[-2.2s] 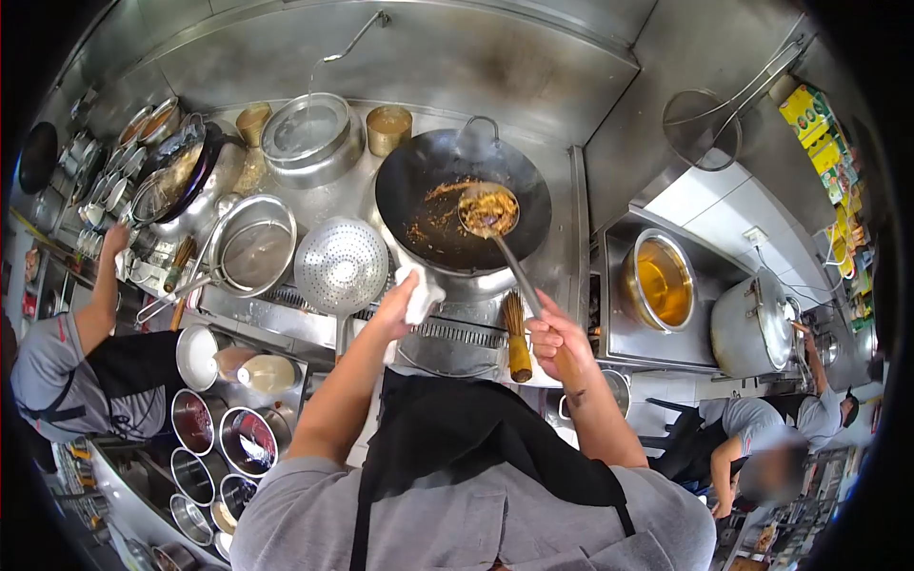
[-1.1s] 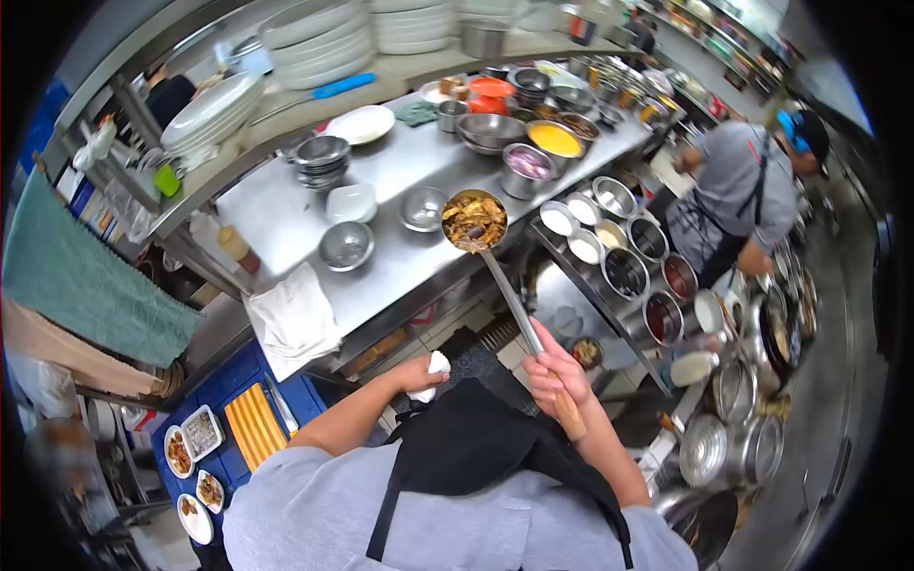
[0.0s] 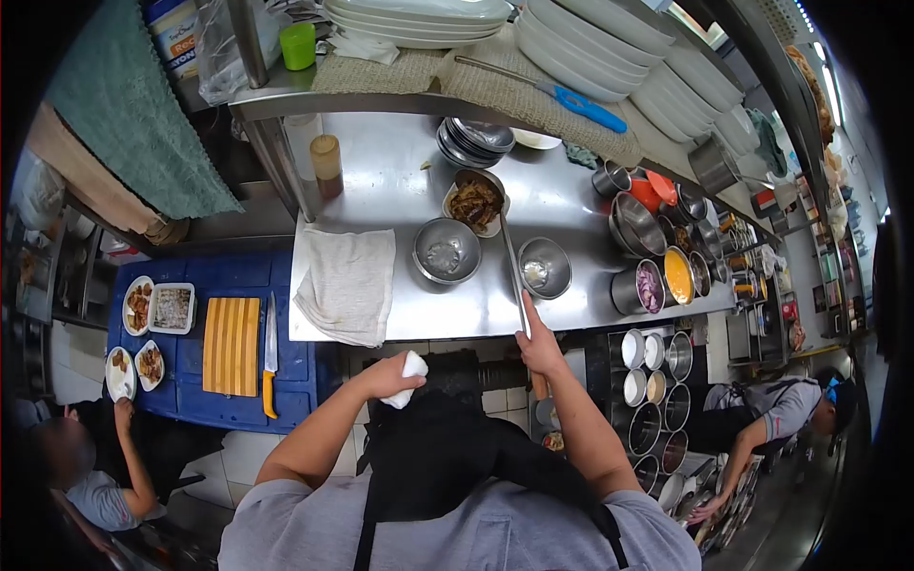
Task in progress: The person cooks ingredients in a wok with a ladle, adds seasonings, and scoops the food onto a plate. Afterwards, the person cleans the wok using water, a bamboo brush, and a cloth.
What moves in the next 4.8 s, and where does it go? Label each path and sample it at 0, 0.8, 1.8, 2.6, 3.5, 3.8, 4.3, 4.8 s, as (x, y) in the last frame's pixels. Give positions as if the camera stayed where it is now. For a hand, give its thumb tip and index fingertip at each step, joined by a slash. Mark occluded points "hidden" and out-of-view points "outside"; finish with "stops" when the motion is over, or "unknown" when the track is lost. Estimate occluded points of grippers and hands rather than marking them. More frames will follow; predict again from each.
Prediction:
long metal ladle with wooden handle: (511, 264) (524, 262) outside outside outside outside outside outside
small white cloth: (407, 378) (415, 383) (524, 477) outside outside stops
left hand: (423, 383)/(410, 363) (432, 392)/(425, 373) (524, 501)/(523, 493) outside outside outside (589, 570)/(591, 569) outside
right hand: (520, 334)/(529, 292) (529, 339)/(541, 300) outside outside outside outside outside outside

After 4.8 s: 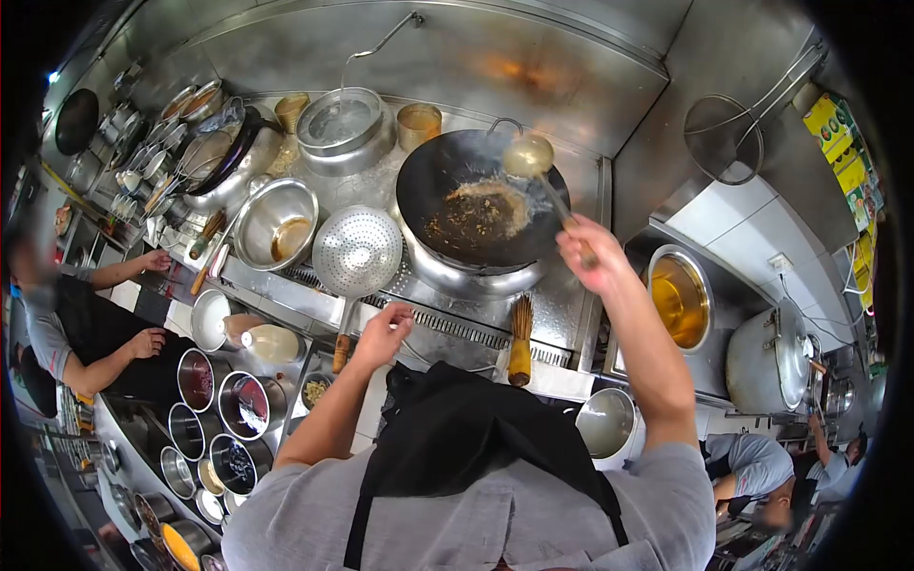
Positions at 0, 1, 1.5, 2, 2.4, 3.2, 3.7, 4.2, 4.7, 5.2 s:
long metal ladle with wooden handle: (550, 190) (390, 124) (325, 121) (410, 102) (483, 218) (504, 230) (476, 239) (458, 190) (418, 171) (444, 166)
large perforated metal skimmer: (357, 254) (354, 254) (335, 254) (417, 178) (459, 172) (346, 201) (355, 253) stops
bamboo wok brush: (521, 343) (521, 343) (521, 343) (521, 343) (521, 343) (521, 343) (521, 343) (520, 328) (567, 224) (491, 198)
left hand: (409, 322)/(408, 310) (337, 353)/(332, 350) (316, 371)/(312, 364) (403, 256)/(400, 261) (463, 236)/(459, 237) (345, 323)/(336, 303) (351, 340)/(343, 326) (455, 229)/(464, 181) (353, 134)/(355, 143) (424, 132)/(416, 149)
right hand: (568, 229)/(575, 222) (384, 184)/(395, 150) (319, 119)/(322, 121) (421, 118)/(423, 118) (517, 256)/(512, 239) (525, 291)/(530, 263) (514, 306)/(502, 282) (508, 357)/(537, 345) (563, 265)/(581, 231) (510, 217)/(508, 211)

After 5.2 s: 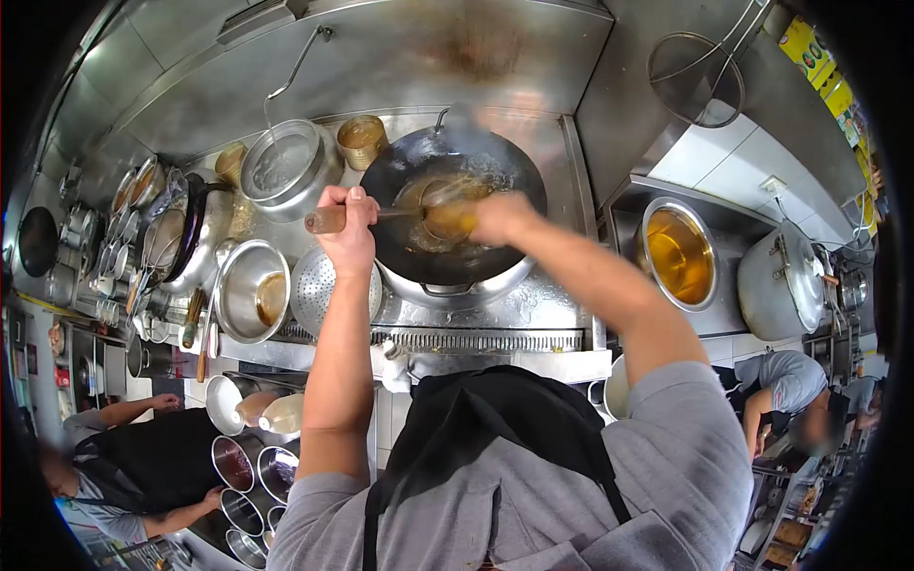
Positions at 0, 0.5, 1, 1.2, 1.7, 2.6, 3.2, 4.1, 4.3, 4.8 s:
long metal ladle with wooden handle: (393, 214) (376, 176) (380, 166) (373, 163) (373, 168) (411, 265) (328, 228) (573, 239) (631, 344) (504, 323)
bamboo wok brush: (457, 216) (449, 235) (468, 202) (436, 189) (432, 219) (480, 137) (460, 232) (638, 285) (658, 326) (621, 345)
left hand: (356, 185)/(355, 205) (350, 108)/(345, 124) (356, 82)/(358, 100) (342, 78)/(340, 90) (328, 89)/(332, 104) (425, 382)/(431, 368) (231, 249)/(238, 257) (670, 364)/(696, 329) (650, 385)/(670, 382) (572, 395)/(585, 385)
right hand: (483, 231)/(479, 222) (474, 249)/(458, 228) (492, 210)/(483, 197) (462, 219)/(460, 200) (450, 245)/(440, 218) (498, 201)/(519, 152) (472, 258)/(477, 216) (628, 339)/(655, 298) (647, 373)/(666, 335) (619, 386)/(630, 355)

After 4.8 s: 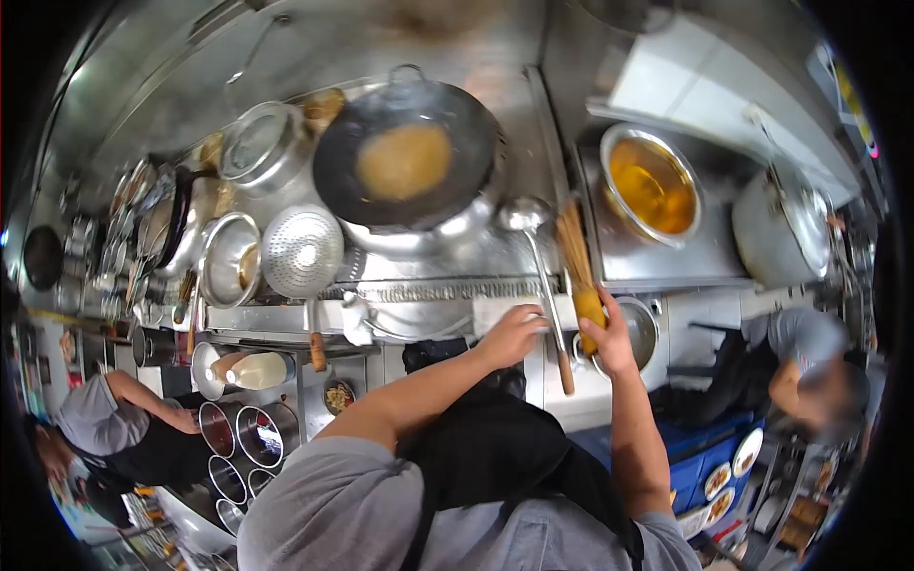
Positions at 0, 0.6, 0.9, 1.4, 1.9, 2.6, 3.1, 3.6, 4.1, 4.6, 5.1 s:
small white cloth: (356, 320) (355, 312) (280, 338) (349, 281) (339, 225) (319, 212) stops
bamboo wok brush: (580, 274) (355, 157) (399, 193) (392, 194) (337, 177) (396, 189) (363, 134) (426, 176) (409, 178) (368, 191) (347, 178)
left hand: (534, 338)/(547, 325) (356, 322)/(344, 299) (274, 330)/(278, 321) (331, 267)/(349, 267) (339, 221)/(337, 216) (326, 202)/(309, 212) (326, 218)/(312, 215) (329, 214)/(315, 213) (323, 214)/(311, 212) (323, 205)/(318, 206) (324, 216)/(319, 209)
right hand: (581, 322)/(596, 288) (360, 158)/(368, 153) (419, 190)/(421, 182) (416, 192)/(416, 182) (352, 184)/(357, 170) (416, 191)/(415, 179) (381, 151)/(385, 135) (439, 170)/(441, 160) (431, 182)/(432, 168) (388, 199)/(388, 182) (366, 182)/(375, 170)

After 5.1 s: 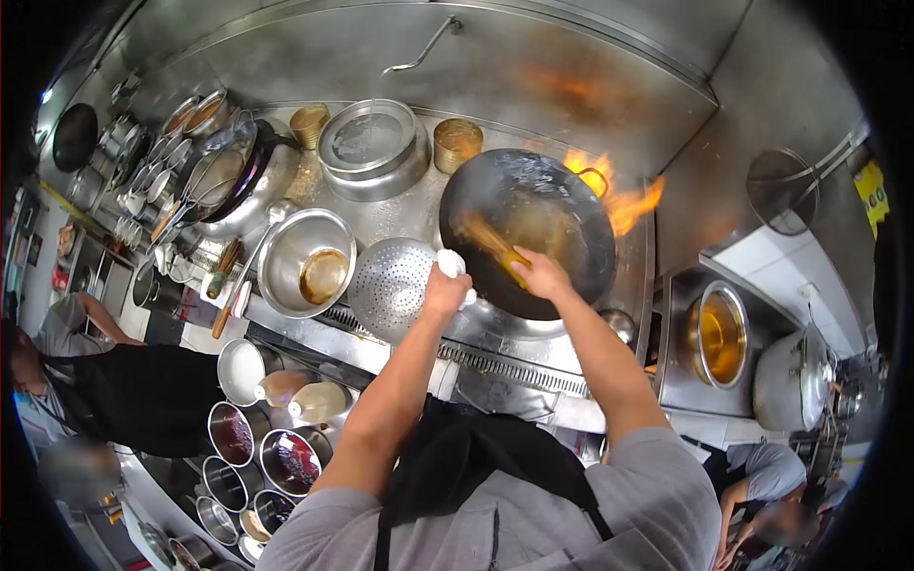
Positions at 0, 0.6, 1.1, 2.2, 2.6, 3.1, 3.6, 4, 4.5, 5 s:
small white cloth: (453, 267) (435, 250) (501, 265) (507, 309) stops
bamboo wok brush: (496, 247) (632, 337) (641, 326) (695, 159) (535, 202) (631, 169) (639, 178) (488, 243) (492, 240) (544, 193)
large black wok: (527, 234) (527, 243) (563, 251) (531, 231) stops
left hand: (463, 278)/(457, 267) (447, 272)/(438, 251) (512, 286)/(490, 263) (520, 313)/(512, 309) (517, 307)/(514, 308) (517, 307)/(513, 303) (521, 306)/(516, 304) (519, 314)/(516, 310) stops
right hand: (518, 263)/(523, 250) (646, 361)/(642, 350) (656, 345)/(649, 335) (670, 175)/(690, 164) (527, 216)/(544, 203) (621, 190)/(641, 183) (640, 197)/(655, 197) (513, 264)/(514, 247) (502, 255)/(507, 242) (546, 214)/(555, 213)

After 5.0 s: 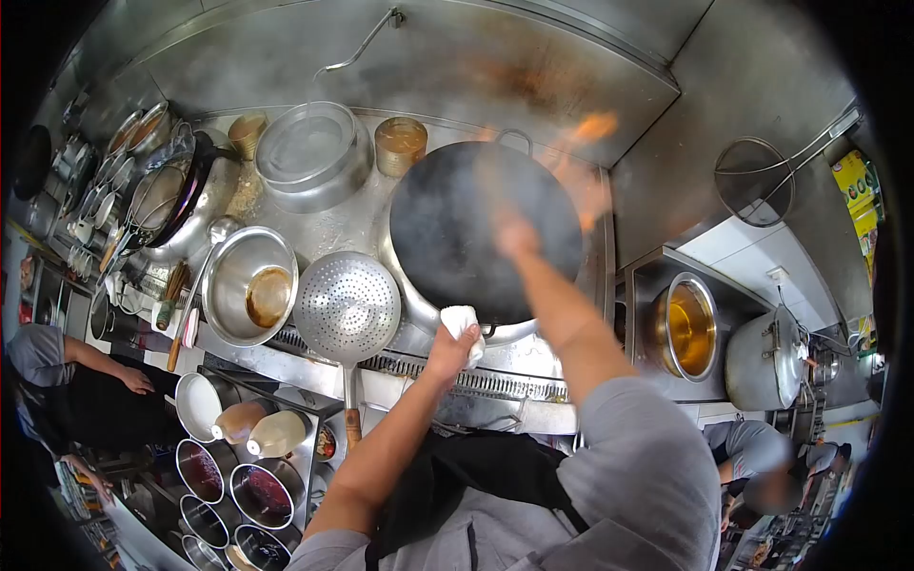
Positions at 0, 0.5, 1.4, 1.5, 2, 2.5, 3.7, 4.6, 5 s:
long metal ladle with wooden handle: (575, 388) (575, 388) (575, 388) (575, 388) (575, 388) (610, 396) (286, 178) (627, 346) (642, 387)
small white cloth: (461, 325) (462, 323) (462, 324) (461, 328) (429, 372) (414, 373) (301, 485) (453, 350) (458, 324)
bamboo wok brush: (494, 193) (612, 154) (424, 228) (473, 264) (580, 354) (549, 387) stops
left hand: (477, 330)/(472, 322) (473, 321)/(470, 319) (473, 325)/(472, 320) (468, 318)/(468, 319) (426, 356)/(439, 366) (417, 368)/(420, 363) (304, 485)/(304, 471) (454, 341)/(448, 333) (476, 317)/(465, 311)
right hand: (498, 215)/(507, 214) (604, 173)/(622, 165) (441, 263)/(446, 240) (495, 285)/(490, 260) (577, 378)/(588, 358) (580, 460)/(588, 462) (325, 164)/(329, 170) (566, 370)/(578, 326) (589, 444)/(606, 411)

